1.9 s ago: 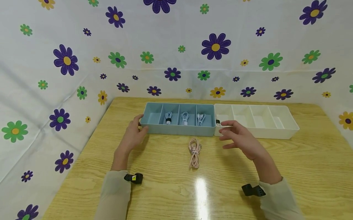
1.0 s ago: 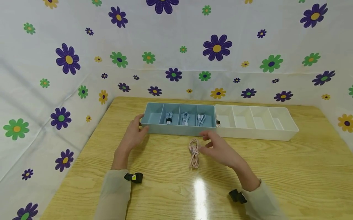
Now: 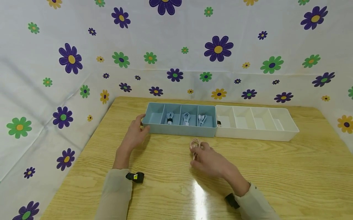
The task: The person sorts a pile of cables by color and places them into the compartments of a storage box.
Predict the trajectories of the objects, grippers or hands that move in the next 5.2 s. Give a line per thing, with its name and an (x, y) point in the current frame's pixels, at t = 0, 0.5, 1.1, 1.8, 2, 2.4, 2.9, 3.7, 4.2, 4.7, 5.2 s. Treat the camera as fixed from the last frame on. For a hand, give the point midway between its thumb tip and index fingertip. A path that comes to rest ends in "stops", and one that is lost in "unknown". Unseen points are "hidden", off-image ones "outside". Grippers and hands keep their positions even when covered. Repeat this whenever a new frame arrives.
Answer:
coiled pink cable: (195, 152) (197, 154) (198, 154) (200, 154) (201, 153) (200, 151) (201, 144) (203, 141) (207, 140) (212, 138) (220, 134)
right hand: (185, 154) (188, 153) (189, 152) (193, 149) (193, 147) (192, 143) (196, 136) (198, 132) (198, 129) (202, 129) (207, 125)

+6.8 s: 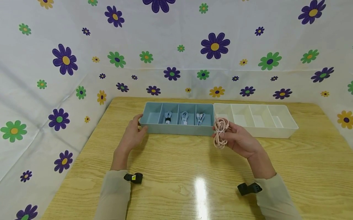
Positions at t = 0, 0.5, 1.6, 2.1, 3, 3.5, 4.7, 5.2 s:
coiled pink cable: (221, 133) (235, 123) (252, 119) (251, 120) (253, 117) (249, 114) (242, 112) (240, 112)
right hand: (209, 127) (226, 116) (242, 112) (240, 113) (241, 111) (238, 106) (236, 98) (234, 97)

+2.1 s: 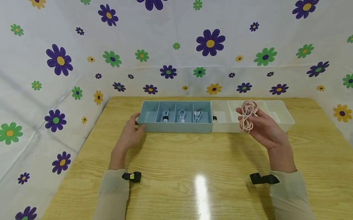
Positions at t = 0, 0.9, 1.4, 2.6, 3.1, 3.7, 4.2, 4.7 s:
coiled pink cable: (248, 116) (249, 113) (245, 110) (239, 109) (237, 109) (237, 110) stops
right hand: (236, 110) (237, 108) (234, 103) (233, 95) (231, 94) (229, 94) (228, 96) (226, 97)

